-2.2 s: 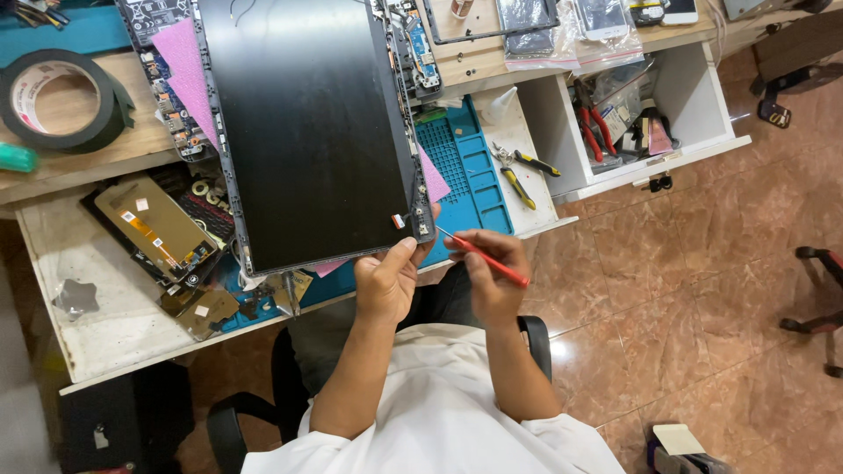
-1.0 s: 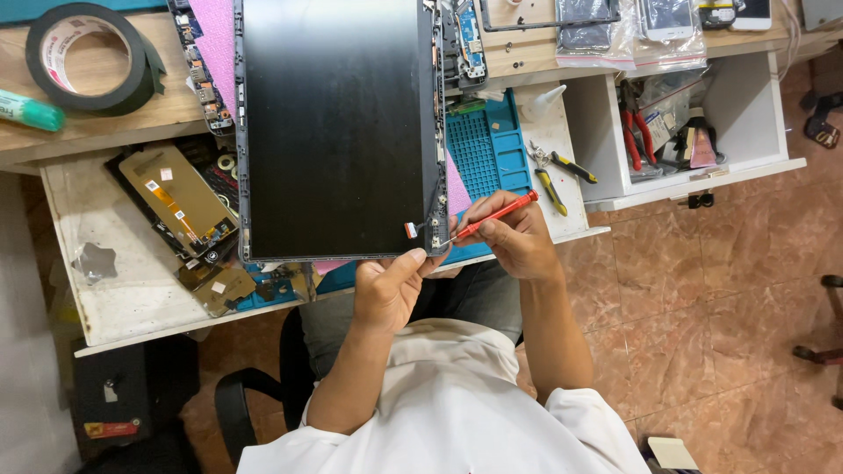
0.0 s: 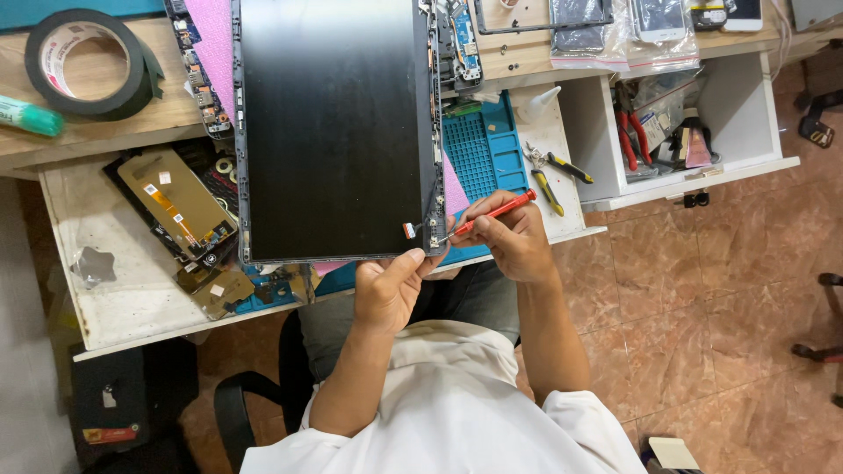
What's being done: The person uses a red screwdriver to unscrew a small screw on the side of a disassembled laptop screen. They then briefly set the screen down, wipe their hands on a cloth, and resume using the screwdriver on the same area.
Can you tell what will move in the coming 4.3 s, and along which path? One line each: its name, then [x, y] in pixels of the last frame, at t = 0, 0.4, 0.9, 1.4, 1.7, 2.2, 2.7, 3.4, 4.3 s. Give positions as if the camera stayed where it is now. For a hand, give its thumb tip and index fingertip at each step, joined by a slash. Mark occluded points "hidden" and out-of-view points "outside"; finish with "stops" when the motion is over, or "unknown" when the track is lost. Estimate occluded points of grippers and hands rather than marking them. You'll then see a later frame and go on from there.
red screwdriver: [490, 216] [493, 221] [498, 231] [498, 236] [498, 235] [499, 231] [498, 230] [494, 228] [503, 232]
right hand: [479, 219]/[475, 216] [481, 224]/[478, 221] [482, 235]/[478, 229] [484, 235]/[480, 229] [481, 235]/[480, 229] [486, 231]/[483, 230] [488, 230]/[484, 228] [483, 228]/[480, 224] [495, 231]/[492, 224]

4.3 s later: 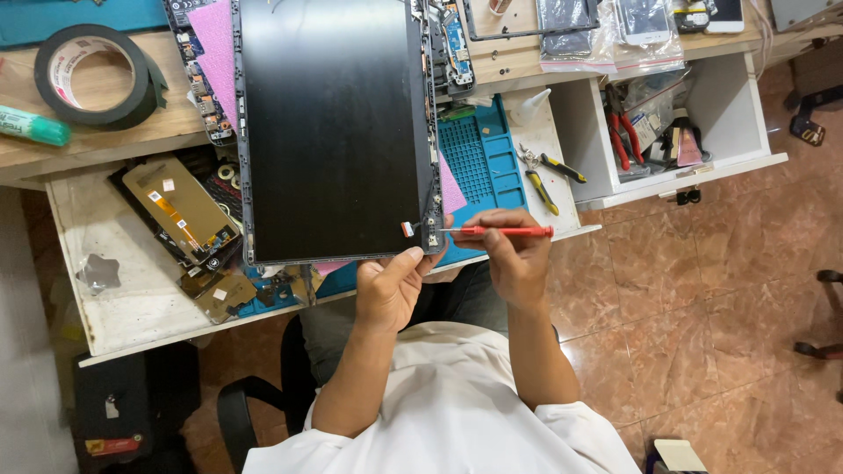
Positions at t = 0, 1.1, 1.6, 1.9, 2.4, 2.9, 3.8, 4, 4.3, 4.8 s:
red screwdriver: [498, 230] [484, 274] [486, 274] [489, 275] [467, 293] [468, 292] [478, 282] stops
right hand: [490, 230]/[488, 223] [461, 268]/[463, 259] [466, 267]/[466, 257] [471, 268]/[471, 256] [451, 277]/[453, 271] [452, 275]/[453, 268] [458, 270]/[458, 259] stops

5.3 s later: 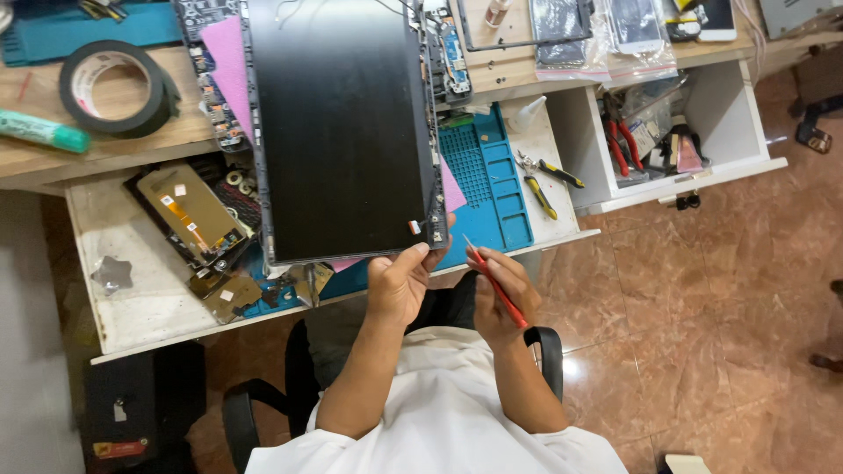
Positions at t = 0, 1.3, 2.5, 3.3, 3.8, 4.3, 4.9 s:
red screwdriver: [497, 284] [504, 208] [446, 116] [438, 93] [461, 128] [484, 224] [451, 247]
laptop screen panel: [345, 124] [338, 123] [338, 122] [321, 100] [324, 75] [319, 63] [324, 84]
pink foam sheet: [230, 71] [230, 71] [229, 117] hidden hidden hidden hidden
left hand: [432, 247]/[414, 210] [403, 236]/[384, 210] [303, 256]/[331, 222] [299, 215]/[337, 190] [290, 179]/[333, 153] [301, 182]/[337, 167] [301, 298]/[286, 261]
right hand: [479, 276]/[484, 262] [495, 209]/[477, 192] [425, 130]/[418, 97] [410, 102]/[406, 70] [441, 130]/[435, 108] [459, 223]/[452, 205] [428, 251]/[418, 236]

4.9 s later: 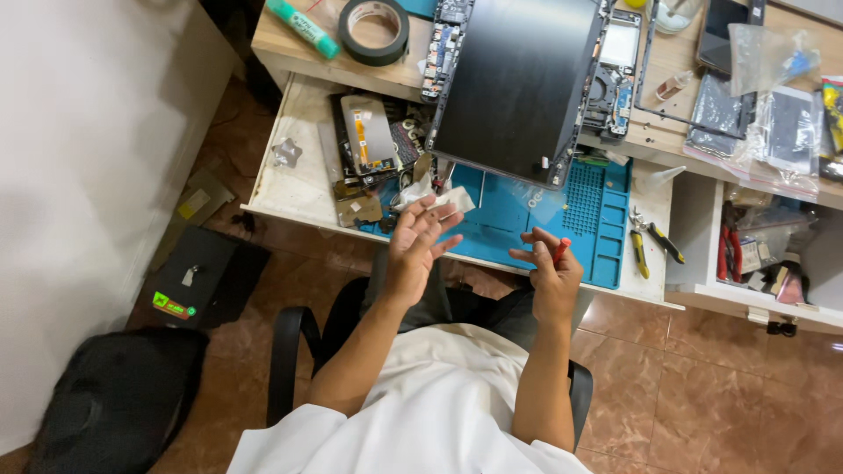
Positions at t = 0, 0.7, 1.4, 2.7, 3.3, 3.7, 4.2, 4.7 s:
red screwdriver: [561, 250] [557, 256] [551, 255] [522, 264] [535, 263] [531, 258] [526, 257] [537, 257]
left hand: [437, 225]/[431, 197] [281, 230]/[308, 262] [396, 231]/[395, 228] [490, 259]/[491, 238] [508, 258]/[507, 236] [504, 250]/[496, 226] [506, 252]/[499, 224] [461, 242]/[453, 219]
right hand: [540, 246]/[536, 231] [535, 247]/[532, 233] [531, 251]/[528, 239] [509, 255]/[508, 256] [521, 256]/[521, 259] [520, 253]/[518, 250] [515, 252]/[516, 254] [522, 257]/[521, 266]

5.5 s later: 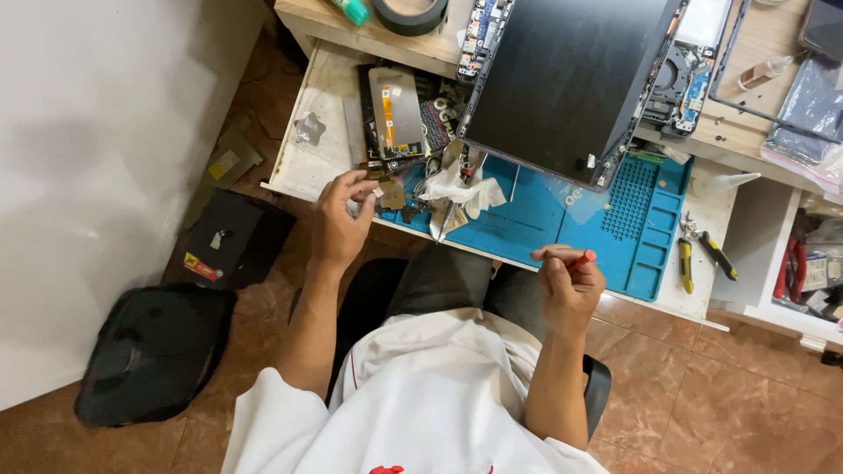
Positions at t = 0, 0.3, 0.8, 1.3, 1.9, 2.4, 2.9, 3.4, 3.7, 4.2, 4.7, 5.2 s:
red screwdriver: [581, 261] [584, 264] [593, 261] [672, 241] [670, 220] [678, 193] [654, 198] [641, 182] [634, 185] [632, 195] [651, 211] [615, 211]
laptop screen panel: [576, 68] [576, 68] [576, 68] [576, 68] [590, 45] [575, 48] stops
left hand: [373, 197]/[369, 175] [392, 197]/[382, 170] [390, 184]/[391, 175] [534, 208]/[541, 191] [614, 183]/[604, 157] [617, 185]/[599, 162] [605, 185]/[590, 166] [603, 185]/[595, 168] [603, 182]/[596, 165] [594, 189]/[590, 172] stops
right hand: [551, 259]/[550, 256] [544, 259]/[559, 263] [562, 256]/[563, 256] [641, 231]/[637, 228] [635, 210]/[639, 207] [646, 185]/[650, 179] [632, 190]/[632, 190] [627, 176]/[622, 170] [628, 179]/[621, 168] [625, 193]/[623, 174] [624, 212]/[618, 193] [615, 204]/[623, 179]

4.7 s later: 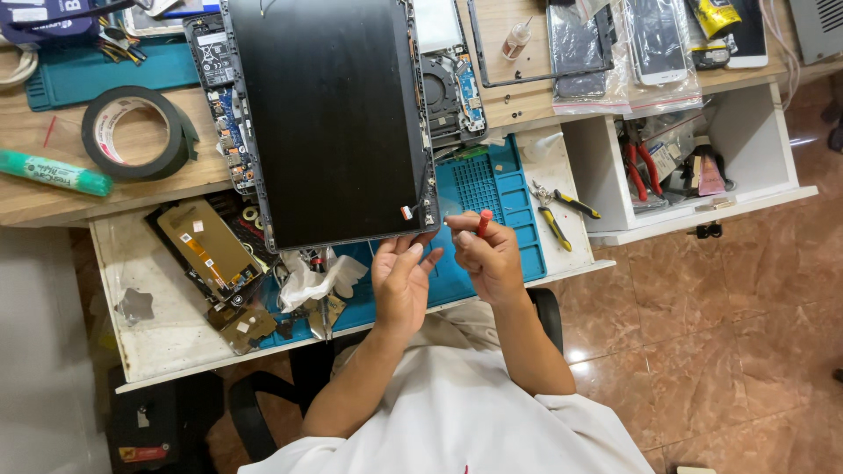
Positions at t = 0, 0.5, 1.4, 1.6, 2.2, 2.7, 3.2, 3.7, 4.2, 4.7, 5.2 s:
red screwdriver: [483, 224] [449, 249] [437, 262] [446, 265] [486, 226] [478, 218] [474, 215] [476, 225] [473, 251] [468, 269] [462, 267]
right hand: [461, 237]/[448, 220] [447, 240]/[437, 218] [435, 247]/[432, 226] [443, 246]/[439, 224] [469, 234]/[475, 224] [450, 223]/[460, 216] [448, 220]/[457, 214] [451, 225]/[460, 221] [450, 244]/[461, 239] [438, 256]/[452, 253] [434, 252]/[448, 253]

